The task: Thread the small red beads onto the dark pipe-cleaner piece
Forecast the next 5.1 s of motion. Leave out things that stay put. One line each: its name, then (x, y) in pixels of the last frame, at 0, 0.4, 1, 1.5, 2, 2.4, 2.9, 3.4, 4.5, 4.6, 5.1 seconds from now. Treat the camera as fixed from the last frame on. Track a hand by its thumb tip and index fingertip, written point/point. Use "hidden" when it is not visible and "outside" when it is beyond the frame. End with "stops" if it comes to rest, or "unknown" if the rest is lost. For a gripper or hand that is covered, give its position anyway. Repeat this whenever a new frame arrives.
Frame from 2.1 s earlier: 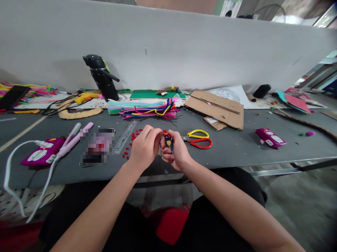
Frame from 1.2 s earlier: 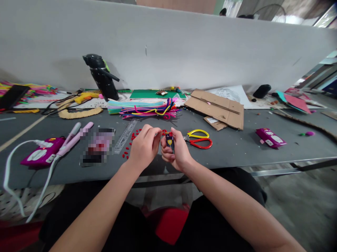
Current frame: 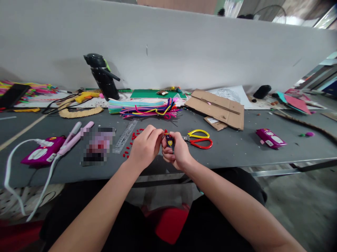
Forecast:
dark lighter with red top: (170, 143) (182, 133) (187, 131) (190, 124) (191, 125) (180, 129) (174, 133) (174, 132) (168, 142) stops
small red pipe-cleaner piece: (165, 132) (149, 140) (150, 145) hidden hidden hidden hidden hidden hidden hidden hidden
left hand: (161, 136)/(164, 135) (148, 141)/(147, 143) (148, 145)/(147, 147) (153, 129)/(155, 127) (159, 129)/(160, 132) (163, 131)/(161, 131) (160, 137)/(160, 133) (159, 138)/(161, 137) (155, 134)/(158, 137) stops
right hand: (169, 133)/(167, 145) (182, 122)/(179, 134) (187, 116)/(182, 131) (181, 122)/(183, 123) (182, 121)/(182, 124) (168, 129)/(168, 133) (163, 133)/(166, 138) (163, 133)/(165, 138) (164, 132)/(164, 147) stops

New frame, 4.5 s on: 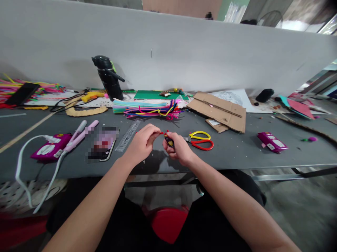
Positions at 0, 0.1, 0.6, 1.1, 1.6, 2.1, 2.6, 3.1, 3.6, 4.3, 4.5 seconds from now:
left hand: (158, 134)/(161, 136) (158, 134)/(161, 137) (158, 134)/(161, 136) (163, 136)/(162, 136) (164, 137)/(164, 138) (164, 137)/(165, 139) (164, 137)/(165, 139) (160, 136)/(158, 141) (163, 140)/(161, 143) (158, 140)/(163, 138) (159, 141)/(163, 138)
right hand: (167, 132)/(166, 146) (167, 133)/(166, 146) (167, 131)/(165, 147) (169, 131)/(167, 148) (169, 133)/(167, 149) (169, 132)/(167, 149) (169, 132)/(167, 148) (170, 131)/(169, 150) (171, 132)/(172, 150) (169, 133)/(171, 145) (169, 134)/(170, 145)

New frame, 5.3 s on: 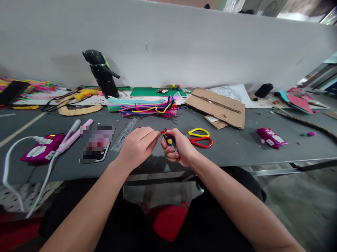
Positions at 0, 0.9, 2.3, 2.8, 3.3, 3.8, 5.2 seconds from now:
dark lighter with red top: (170, 141) (170, 142) (170, 140) (169, 140) (168, 140) (181, 133) (170, 141)
left hand: (156, 140)/(161, 137) (157, 139)/(160, 137) (159, 139)/(160, 142) (163, 142)/(159, 147) (161, 141)/(160, 145) (157, 142)/(159, 143) (156, 139)/(160, 138)
right hand: (166, 132)/(167, 143) (166, 133)/(167, 145) (169, 132)/(170, 151) (169, 135)/(173, 150) (169, 135)/(171, 150) (180, 121)/(176, 141) (167, 134)/(168, 147)

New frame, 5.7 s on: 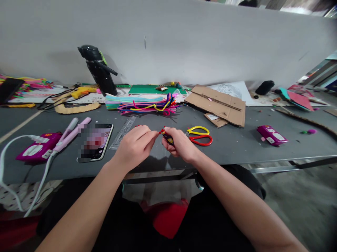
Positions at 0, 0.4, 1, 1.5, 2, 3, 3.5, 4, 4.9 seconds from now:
dark lighter with red top: (169, 139) (169, 140) (169, 140) (168, 139) (168, 140) (174, 135) (174, 149) (185, 125) (199, 122)
small red pipe-cleaner piece: (161, 132) (160, 133) (160, 133) (160, 132) (160, 133) (153, 142) (152, 146) (152, 145) hidden
left hand: (154, 138)/(158, 137) (155, 138)/(158, 137) (155, 138)/(159, 138) (155, 138)/(158, 138) (155, 138)/(158, 137) (150, 143)/(149, 146) (147, 146)/(146, 150) (136, 137)/(135, 142) (152, 130)/(155, 130)
right hand: (166, 129)/(167, 145) (166, 132)/(167, 146) (166, 131)/(168, 146) (166, 130)/(167, 146) (166, 130)/(167, 146) (175, 119)/(167, 139) (222, 138)/(168, 160) (175, 124)/(175, 127) (191, 121)/(191, 123)

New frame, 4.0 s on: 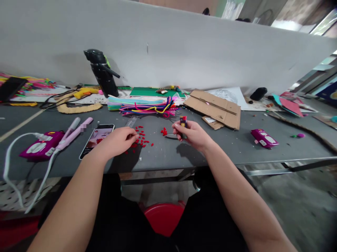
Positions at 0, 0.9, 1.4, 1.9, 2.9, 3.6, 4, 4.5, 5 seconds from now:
dark lighter with red top: (184, 127) (197, 124) (177, 122) (176, 125) (172, 125) (171, 126) (171, 129) stops
left hand: (138, 137)/(136, 142) (153, 131)/(156, 131) (160, 130)/(161, 133) (158, 123)/(157, 125) (163, 125)/(162, 127) (158, 130)/(162, 129) (156, 127)/(161, 127) stops
right hand: (175, 125)/(175, 128) (189, 123)/(189, 125) (172, 121)/(172, 122) (169, 125)/(170, 127) (164, 126)/(164, 129) (164, 126)/(165, 131) (167, 122)/(166, 132) (169, 121)/(169, 134) (168, 121)/(169, 136)

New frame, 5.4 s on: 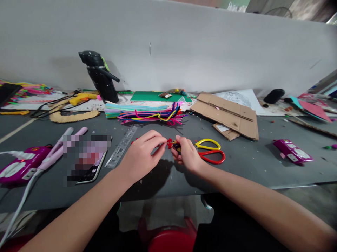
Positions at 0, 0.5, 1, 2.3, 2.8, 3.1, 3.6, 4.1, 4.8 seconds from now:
small red pipe-cleaner piece: (168, 141) (168, 142) (168, 140) (172, 145) stops
left hand: (163, 144)/(167, 145) (163, 145)/(167, 144) (167, 145)/(168, 147) (173, 149)/(169, 151) (173, 150)/(169, 152) stops

